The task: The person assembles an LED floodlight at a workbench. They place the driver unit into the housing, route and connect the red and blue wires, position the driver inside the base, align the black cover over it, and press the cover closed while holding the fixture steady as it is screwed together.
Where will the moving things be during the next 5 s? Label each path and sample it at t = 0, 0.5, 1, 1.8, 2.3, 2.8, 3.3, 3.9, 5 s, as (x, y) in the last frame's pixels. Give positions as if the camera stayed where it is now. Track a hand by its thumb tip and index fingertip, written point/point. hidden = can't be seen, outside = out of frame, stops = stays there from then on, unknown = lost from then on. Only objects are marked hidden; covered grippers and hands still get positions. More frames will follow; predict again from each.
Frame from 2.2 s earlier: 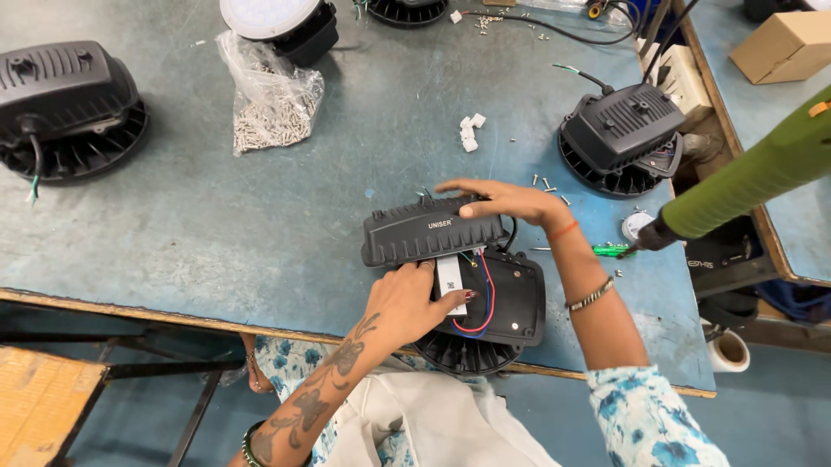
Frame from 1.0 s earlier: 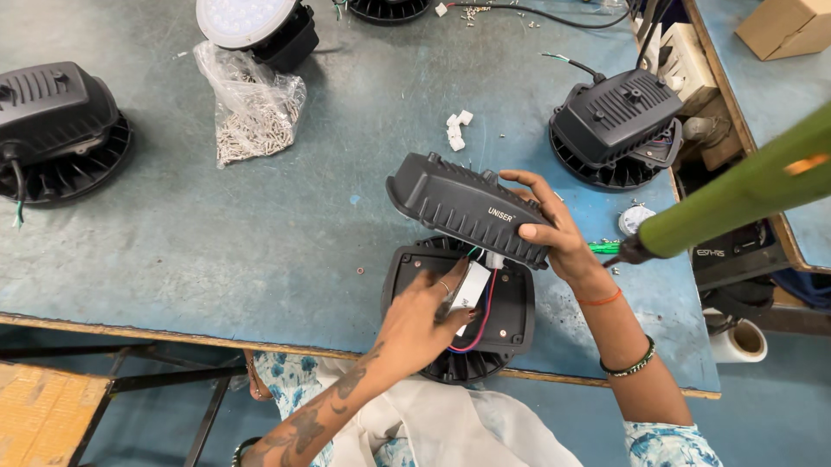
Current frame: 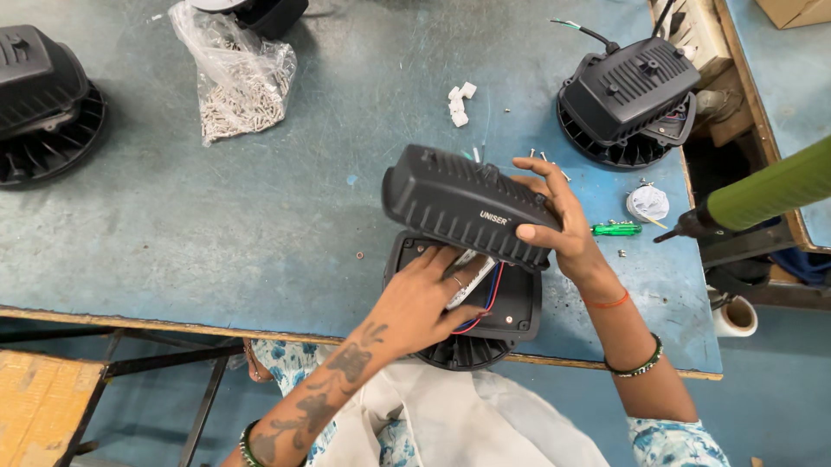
black ribbed UNISER cover: (467, 206) (467, 205) (444, 226) (430, 224) stops
white LED driver unit: (470, 282) (457, 276) (440, 285) (440, 285) (440, 285) (441, 286) (442, 286) (439, 284) (441, 293)
red and blue wires: (488, 304) (488, 304) (488, 304) (488, 304) (451, 325) (452, 322) (457, 327) (446, 287) (441, 291)
left hand: (477, 308)/(480, 257) (451, 312)/(451, 265) (398, 275)/(392, 238) (407, 295)/(420, 279) (422, 315)/(444, 289) (411, 327)/(441, 293) (410, 320)/(441, 291) (440, 300)/(439, 281) (427, 288)/(426, 275)
right hand: (521, 234)/(517, 162) (516, 231)/(520, 170) (475, 244)/(492, 180) (498, 240)/(511, 209) (453, 337)/(454, 318) (462, 318)/(462, 308) (470, 344)/(470, 325) (457, 278)/(442, 268) (462, 307)/(440, 268)

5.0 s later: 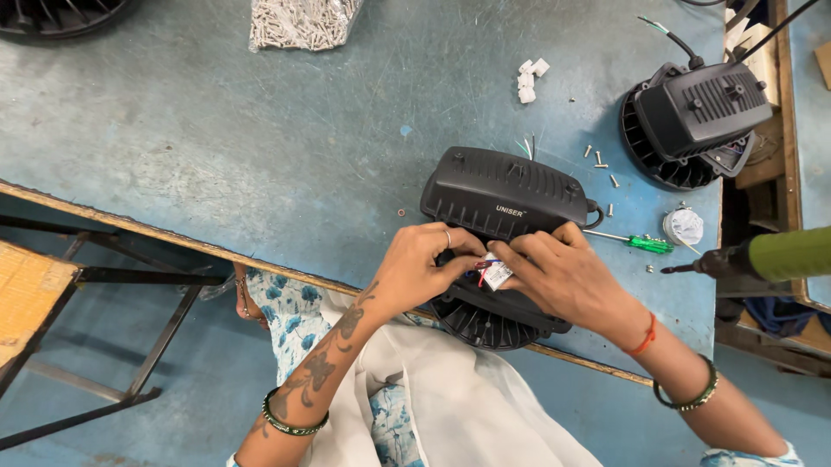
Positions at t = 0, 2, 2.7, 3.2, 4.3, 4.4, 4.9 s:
white LED driver unit: (496, 271) (497, 259) (492, 262) (495, 254) hidden hidden (484, 262)
red and blue wires: (484, 269) (524, 262) (516, 266) hidden hidden hidden hidden
green hanging electric screwdriver: (782, 254) (800, 246) (679, 291) (627, 274) (585, 240) (588, 243) (628, 266)
left hand: (476, 262)/(478, 250) (479, 263)/(500, 260) stops
right hand: (504, 289)/(492, 246) (788, 274)/outside (804, 361)/(744, 263) (743, 356)/(645, 242) (665, 307)/(597, 203) (665, 312)/(606, 204) (763, 354)/(668, 228)

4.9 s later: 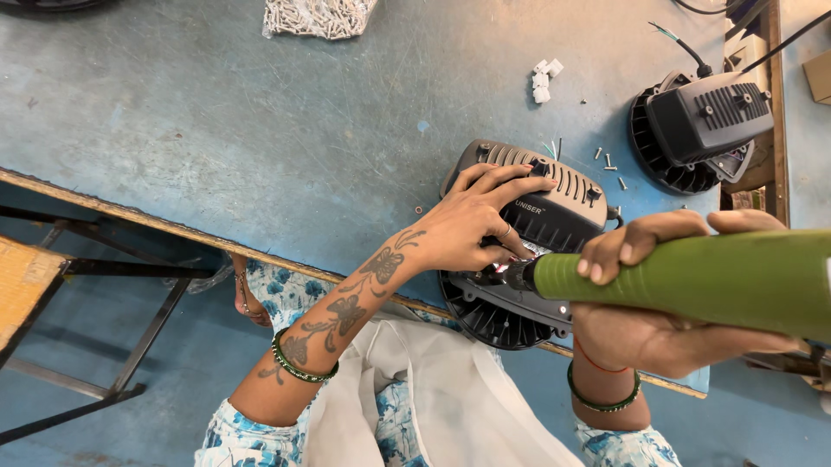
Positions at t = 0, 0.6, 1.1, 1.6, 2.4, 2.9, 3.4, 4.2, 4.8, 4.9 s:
red and blue wires: hidden (543, 268) (501, 270) (499, 271) (503, 272) (507, 272) (506, 275) stops
green hanging electric screwdriver: (695, 278) (805, 266) stops
left hand: (502, 263)/(523, 261) (509, 266)/(525, 262) (507, 252)/(528, 194) (475, 250)/(464, 232) (483, 271)/(494, 259) (488, 271)/(496, 257) (487, 273)/(493, 253) (487, 300)/(479, 277) (471, 275)/(475, 261) (478, 266)/(488, 254)
right hand: (806, 362)/(708, 236) (608, 318)/(615, 297) (520, 280)/(503, 239) (521, 283)/(494, 247) (521, 278)/(501, 244) (520, 281)/(502, 245) (521, 283)/(503, 246) (517, 281)/(500, 243) (514, 285)/(498, 249) (515, 284)/(504, 238)

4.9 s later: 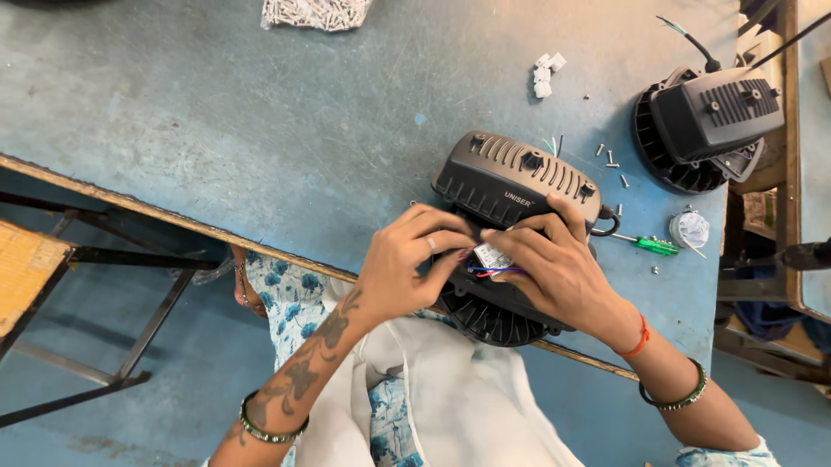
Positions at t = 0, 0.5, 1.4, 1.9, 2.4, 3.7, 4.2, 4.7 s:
black ribbed UNISER cover: (517, 183) (517, 183) (526, 190) (525, 191) (524, 191) (530, 195) (530, 178) (528, 193)
white LED driver unit: (493, 258) (499, 266) (510, 252) (509, 253) (508, 253) (509, 263) (513, 245) (506, 253)
red and blue wires: (488, 271) (523, 267) (534, 269) (534, 270) (531, 271) (531, 272) (534, 255) (533, 266)
green hanging electric screwdriver: (808, 257) (808, 257) (808, 257) (790, 254) (781, 251) hidden hidden (690, 227)
left hand: (464, 260)/(474, 248) (502, 268)/(506, 256) (504, 270)/(505, 262) (501, 270)/(508, 263) (501, 268)/(508, 259) (508, 271)/(523, 256) (515, 254)/(526, 242) (503, 258)/(518, 248)
right hand: (502, 280)/(491, 232) (501, 280)/(518, 231) (599, 319)/(614, 321) (799, 255)/(825, 240) (653, 254)/(649, 243) (534, 288)/(549, 264) unknown

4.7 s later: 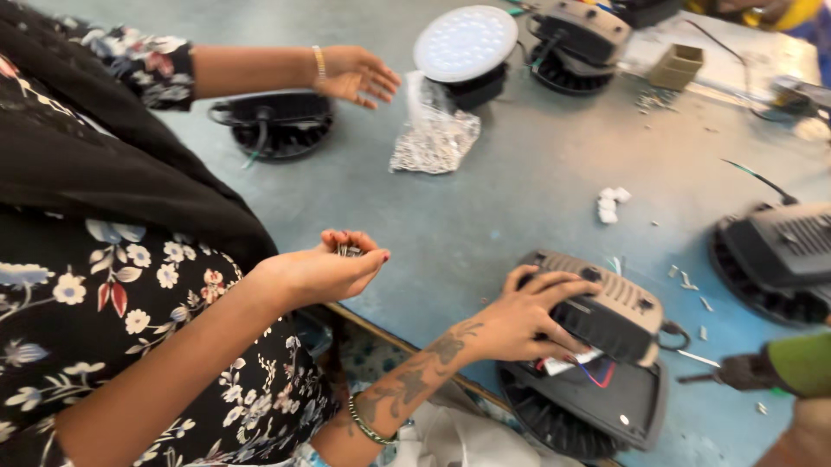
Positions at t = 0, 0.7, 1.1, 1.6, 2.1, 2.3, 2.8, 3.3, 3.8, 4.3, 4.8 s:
black ribbed UNISER cover: (591, 306) (589, 307) (586, 308) (583, 302) (582, 294) (581, 292) (577, 288) (580, 290) (582, 306) stops
green hanging electric screwdriver: (795, 365) (786, 415) (810, 427) (720, 382) (679, 371) (665, 356) (638, 338) (652, 351) outside outside outside
left hand: (566, 365)/(581, 358) (565, 366)/(581, 358) (564, 370)/(582, 361) (559, 362)/(576, 361) (558, 361)/(567, 364) (562, 364)/(560, 358) (559, 357)/(568, 347) (569, 359)/(582, 347) (569, 367)/(583, 357) (562, 389)/(571, 377) (540, 402)/(561, 389)
right hand: (815, 357)/(807, 355) outside outside/(786, 406) (700, 427)/(639, 352) (649, 414)/(610, 340) (632, 404)/(599, 337) (610, 386)/(582, 321) (632, 404)/(580, 338) outside/(825, 356) (778, 410)/outside (596, 329)/(607, 267)

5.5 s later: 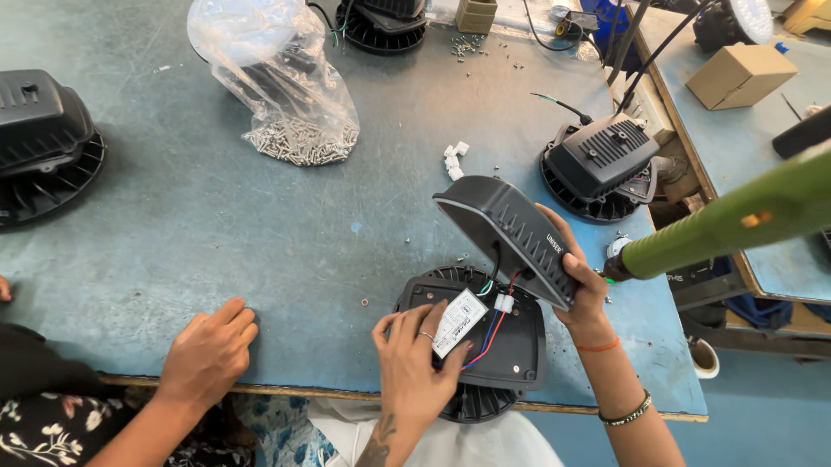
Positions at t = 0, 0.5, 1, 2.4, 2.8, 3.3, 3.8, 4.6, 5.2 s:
black ribbed UNISER cover: (509, 237) (504, 246) (534, 250) (527, 266) (491, 333) (475, 331) (481, 324) (468, 342) (485, 342)
red and blue wires: (482, 350) (482, 350) (482, 350) (479, 324) hidden hidden hidden hidden hidden
left hand: (459, 344)/(441, 306) (462, 359)/(448, 307) (427, 381)/(417, 352) (461, 324)/(449, 309) (442, 304)/(441, 270) (394, 317)/(401, 258) (493, 387)/(474, 264) (452, 356)/(471, 283) (479, 350)/(492, 318)
right hand: (571, 260)/(539, 209) (569, 267)/(535, 210) (605, 272)/(567, 238) (601, 297)/(551, 238) (549, 382)/(522, 302) (526, 374)/(497, 304) (526, 361)/(514, 291) (542, 364)/(529, 331) (555, 347)/(526, 335)

